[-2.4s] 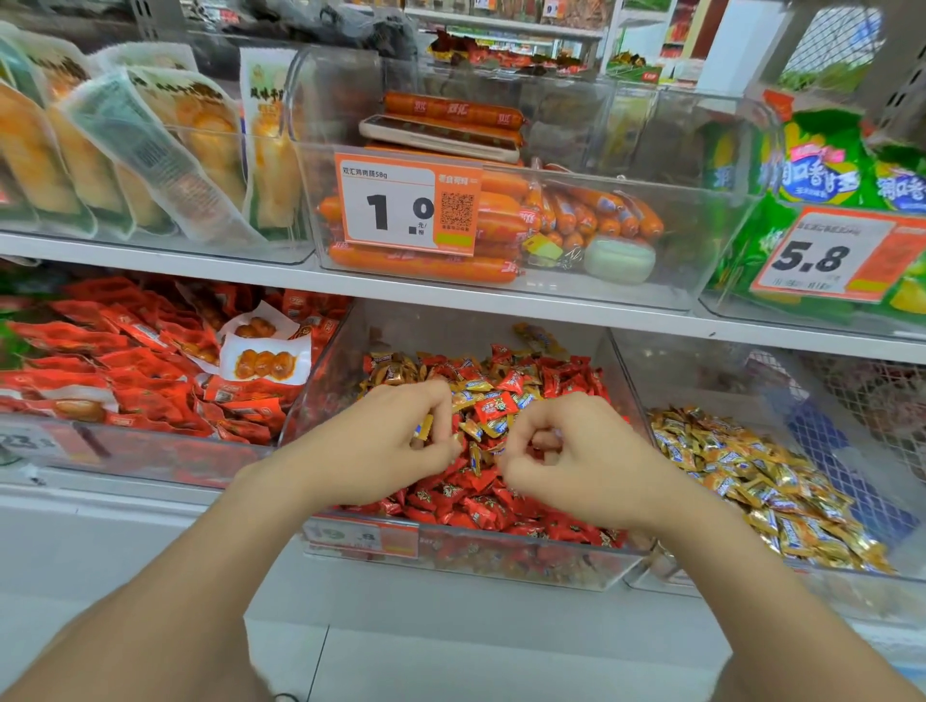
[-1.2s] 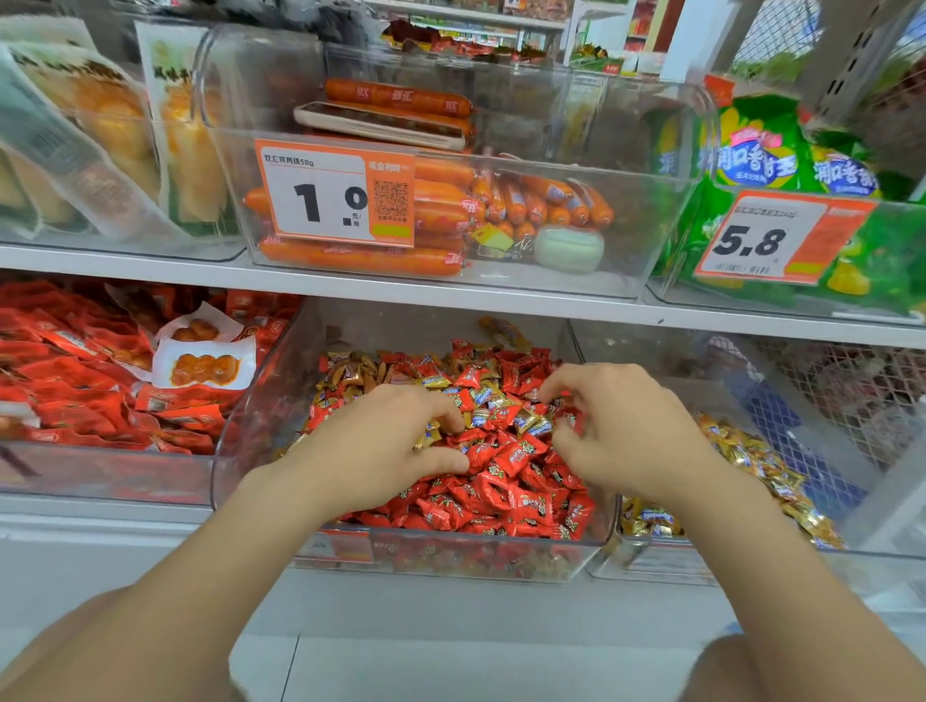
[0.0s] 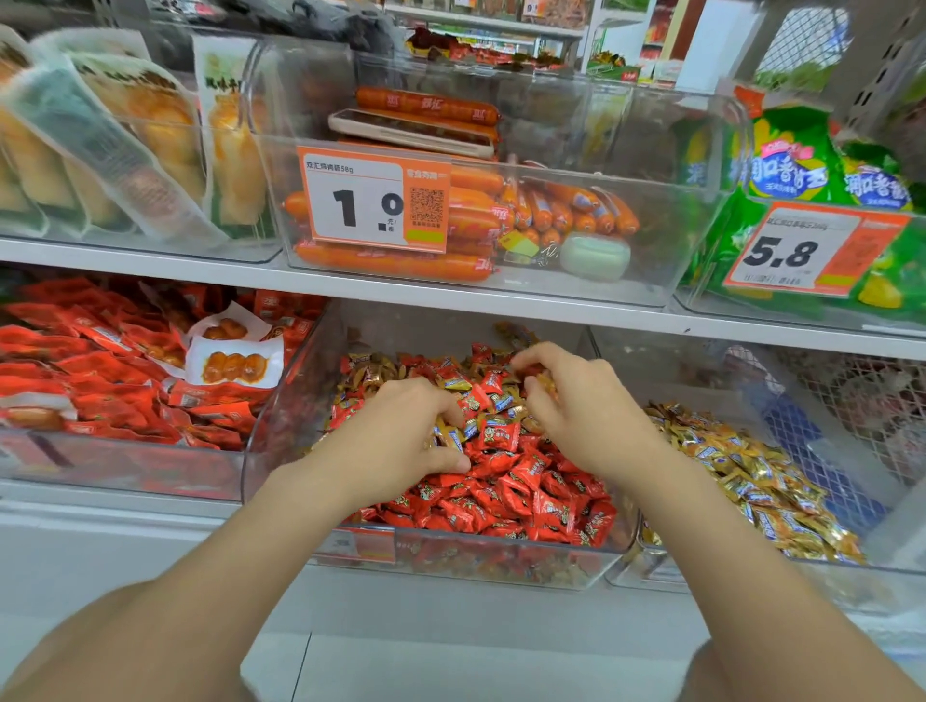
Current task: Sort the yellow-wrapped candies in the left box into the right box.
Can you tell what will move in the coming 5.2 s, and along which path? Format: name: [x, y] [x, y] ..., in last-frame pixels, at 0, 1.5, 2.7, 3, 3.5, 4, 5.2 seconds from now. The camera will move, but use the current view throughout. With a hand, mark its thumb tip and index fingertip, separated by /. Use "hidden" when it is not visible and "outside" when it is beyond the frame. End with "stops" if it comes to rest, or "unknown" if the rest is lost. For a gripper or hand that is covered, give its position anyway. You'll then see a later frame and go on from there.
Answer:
bunch of yellow-wrapped candies: [446, 434] [763, 460] hidden hidden hidden hidden hidden
bunch of yellow-wrapped candies: [541, 384] [779, 483] hidden hidden hidden hidden hidden
bunch of yellow-wrapped candies: hidden hidden [433, 393] [457, 395] [432, 388] [413, 398] hidden
bunch of yellow-wrapped candies: hidden hidden [536, 426] [502, 389] [500, 390] [517, 361] [543, 404]
left hand: [475, 463]/[465, 418] [792, 470]/[781, 445] [454, 409]/[439, 381] [457, 408]/[456, 392] [431, 369]/[447, 378] [412, 360]/[423, 389] [466, 351]/[467, 372]
right hand: [528, 382]/[518, 378] [729, 486]/[721, 465] [536, 440]/[511, 414] [539, 383]/[507, 386] [491, 396]/[489, 391] [523, 362]/[530, 390] [527, 361]/[525, 399]

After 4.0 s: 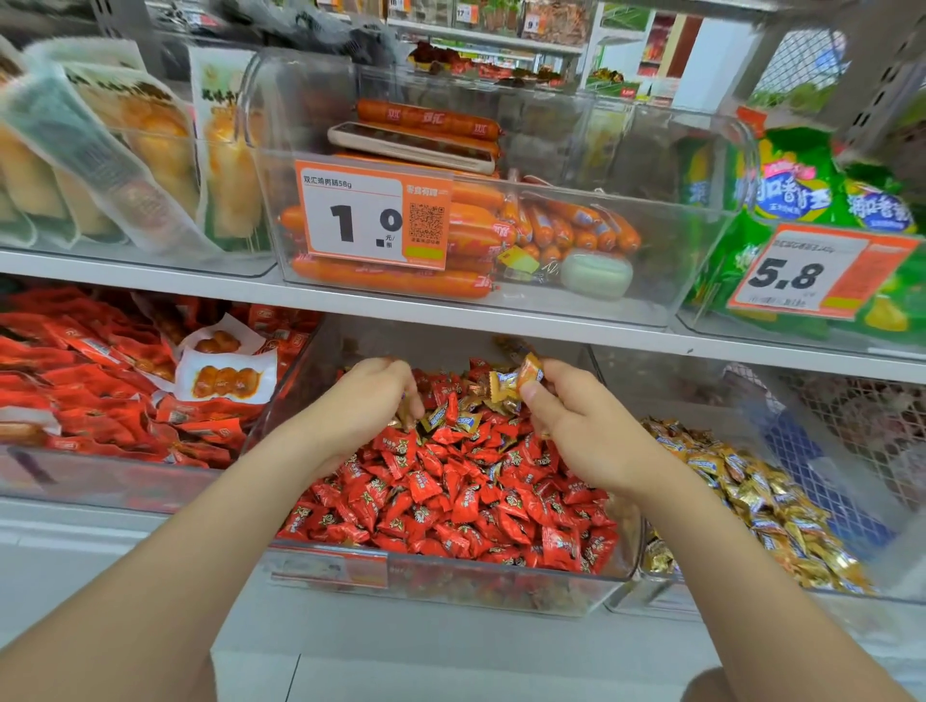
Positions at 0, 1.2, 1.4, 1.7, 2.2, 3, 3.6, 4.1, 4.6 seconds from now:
bunch of yellow-wrapped candies: [409, 415] hidden hidden hidden hidden hidden [426, 401] [424, 413] [422, 425]
bunch of yellow-wrapped candies: [517, 379] [543, 424] [543, 418] [536, 434] [515, 441] [567, 405] hidden hidden [515, 388]
left hand: [408, 375]/[420, 406] [465, 367]/[465, 389] [498, 397]/[500, 404] [481, 415]/[478, 419] [449, 396]/[435, 426] [513, 458]/[498, 443] [432, 404]/[436, 392] [445, 413]/[448, 406] [432, 409]/[424, 416]
right hand: [522, 380]/[529, 408] [526, 379]/[525, 418] [511, 394]/[502, 406] [482, 477]/[510, 425] [493, 455]/[512, 453] [543, 392]/[527, 396] [533, 399]/[546, 393] [508, 414]/[491, 407] [488, 380]/[489, 393]

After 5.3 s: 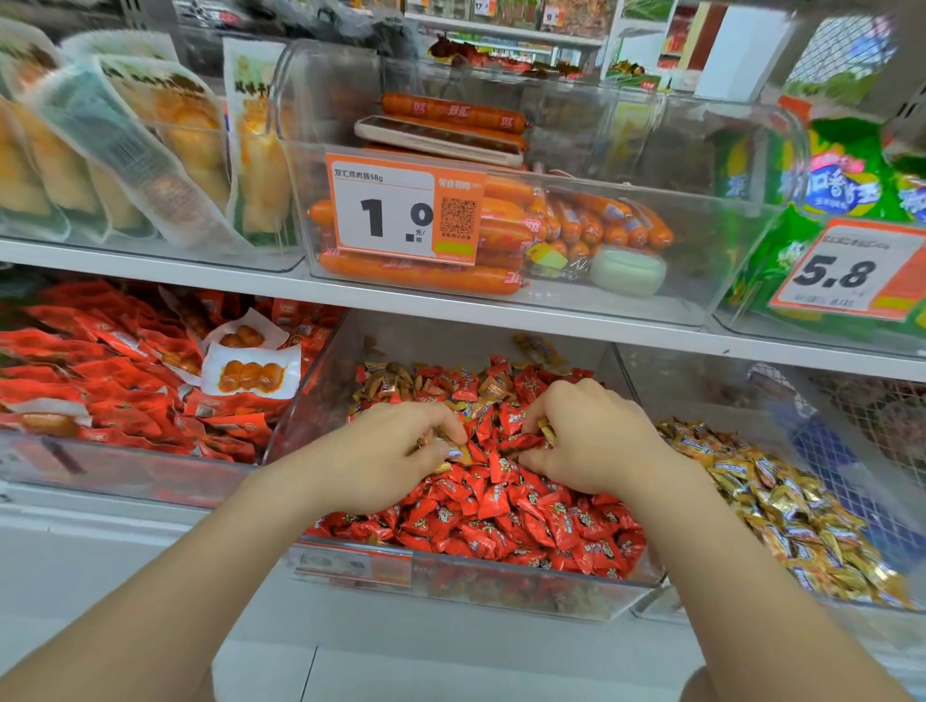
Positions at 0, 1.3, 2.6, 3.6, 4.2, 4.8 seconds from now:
bunch of yellow-wrapped candies: [441, 446] [430, 432] [436, 433] [454, 427] [511, 438] [787, 451]
bunch of yellow-wrapped candies: [547, 431] [576, 389] [555, 445] [546, 429] [632, 414] [819, 477]
left hand: [450, 443]/[466, 443] [452, 452]/[450, 426] [438, 427]/[440, 430] [472, 407]/[470, 420] [523, 420]/[523, 434] [804, 457]/[806, 463]
right hand: [511, 455]/[525, 423] [551, 393]/[580, 419] [523, 458]/[531, 474] [529, 442]/[543, 421] [628, 413]/[641, 440] [794, 480]/[846, 516]

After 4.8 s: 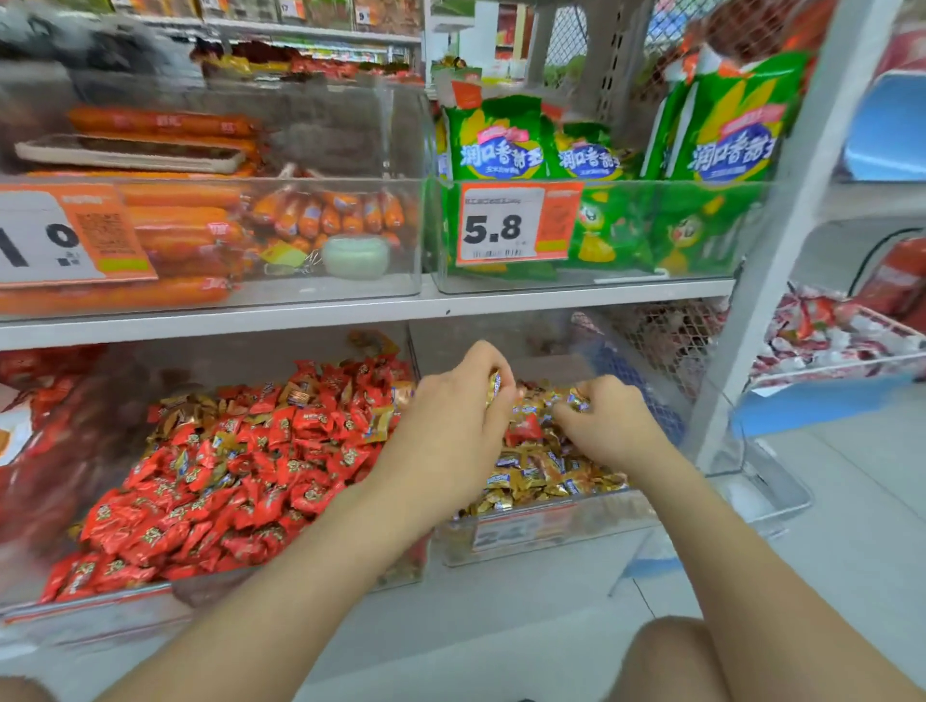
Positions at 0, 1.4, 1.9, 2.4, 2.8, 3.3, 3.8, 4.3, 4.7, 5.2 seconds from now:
bunch of yellow-wrapped candies: hidden hidden hidden [295, 397] [268, 384] [237, 418] [204, 456] [212, 459] [231, 450] [178, 425]
bunch of yellow-wrapped candies: hidden [380, 415] [387, 401] [350, 376] hidden hidden hidden hidden [271, 386] [261, 405]
left hand: [510, 388]/[509, 393] [253, 433]/[277, 409] [278, 415]/[293, 384] [308, 403]/[305, 387] [277, 385]/[266, 385] [164, 381]/[144, 431] [215, 472]/[206, 439] [224, 480]/[204, 450] [246, 475]/[222, 447] [191, 433]/[187, 428]
right hand: [560, 407]/[592, 426] [356, 416]/[373, 376] [376, 414]/[371, 375] [337, 388]/[337, 368] [347, 366]/[348, 388] [326, 386]/[350, 368] [264, 358]/[295, 384] [225, 437]/[248, 426] [249, 385]/[263, 388] [226, 407]/[242, 427]

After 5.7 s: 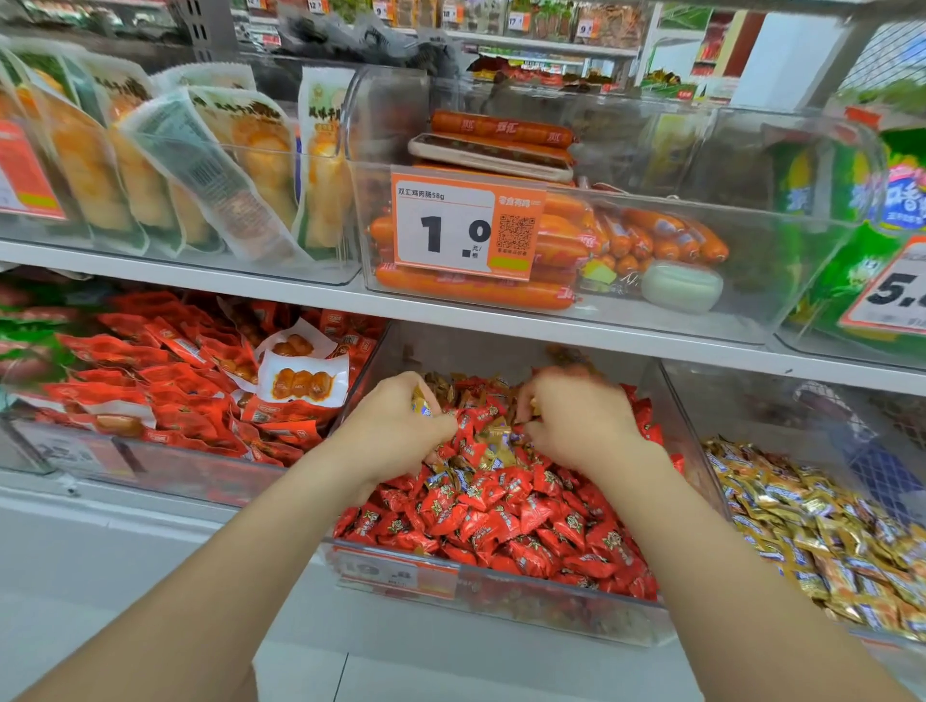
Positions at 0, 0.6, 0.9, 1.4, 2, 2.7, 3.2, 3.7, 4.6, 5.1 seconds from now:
bunch of yellow-wrapped candies: [422, 404] [438, 452] [445, 474] [444, 429] [578, 462] [877, 539] hidden hidden hidden hidden
bunch of yellow-wrapped candies: [532, 407] [510, 426] [499, 435] [502, 395] [754, 445] [894, 526] hidden hidden hidden hidden
heap of red and yellow wrapped candies: [492, 485] [492, 485] [492, 485] [492, 485] [492, 485] [492, 485] [495, 471] [484, 453] [477, 421] [511, 454]
left hand: [449, 421]/[438, 417] [461, 434]/[432, 453] [448, 492]/[438, 464] [459, 428]/[444, 427] [614, 471]/[621, 475] [894, 575]/[856, 521] [525, 501]/[442, 439] [509, 501]/[421, 414] [496, 463]/[480, 432] [525, 540]/[513, 444]
right hand: [529, 423]/[524, 418] [501, 420]/[481, 396] [487, 466]/[484, 413] [486, 414]/[493, 398] [743, 439]/[753, 466] outside/[877, 494] [560, 498]/[545, 451] [505, 479]/[492, 417] [482, 403]/[500, 398] [547, 464]/[507, 400]

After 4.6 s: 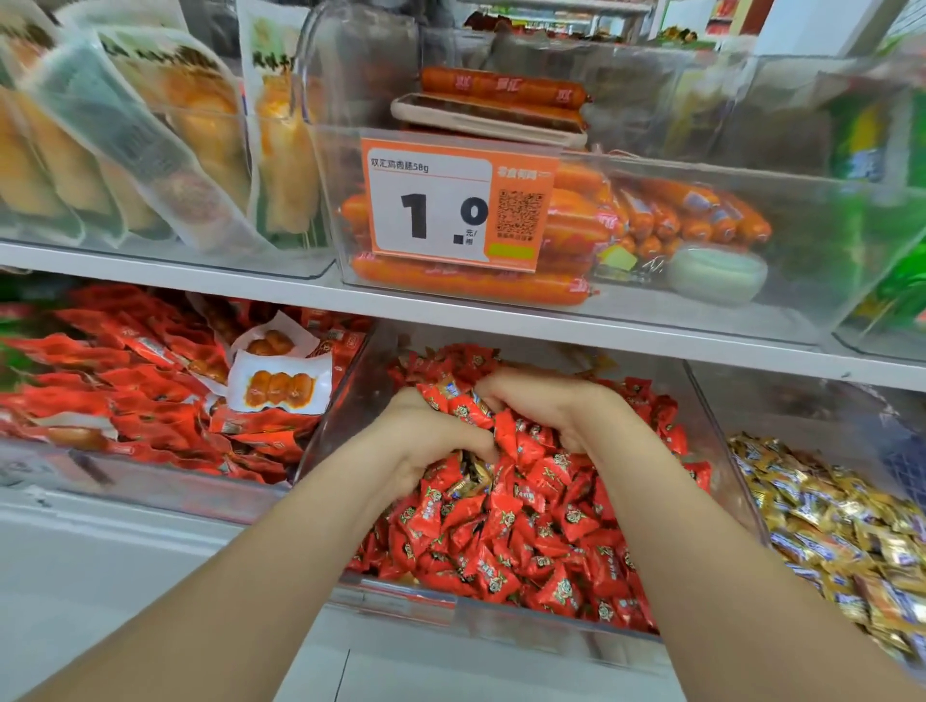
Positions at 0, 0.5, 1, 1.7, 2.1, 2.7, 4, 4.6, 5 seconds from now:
heap of red and yellow wrapped candies: [477, 423] [522, 488] [562, 580] stops
bunch of yellow-wrapped candies: hidden hidden [476, 470] [470, 461] [488, 486] [480, 423] [487, 489] [456, 464] [407, 488]
bunch of yellow-wrapped candies: hidden hidden hidden [556, 499] [540, 507] [597, 460] [631, 470] [577, 463] [560, 445]
left hand: [498, 473]/[480, 436] [531, 568]/[517, 453] [523, 514]/[506, 423] [505, 481]/[514, 462] [506, 500]/[524, 476] [483, 432]/[501, 443] [486, 499]/[483, 491] [497, 467]/[472, 480] [459, 489]/[434, 512]
right hand: [483, 406]/[502, 402] [556, 484]/[510, 405] [590, 508]/[555, 464] [577, 490]/[561, 451] [540, 509]/[537, 491] [622, 450]/[592, 428] [581, 467]/[602, 485] [531, 448]/[502, 426] [505, 440]/[528, 462]

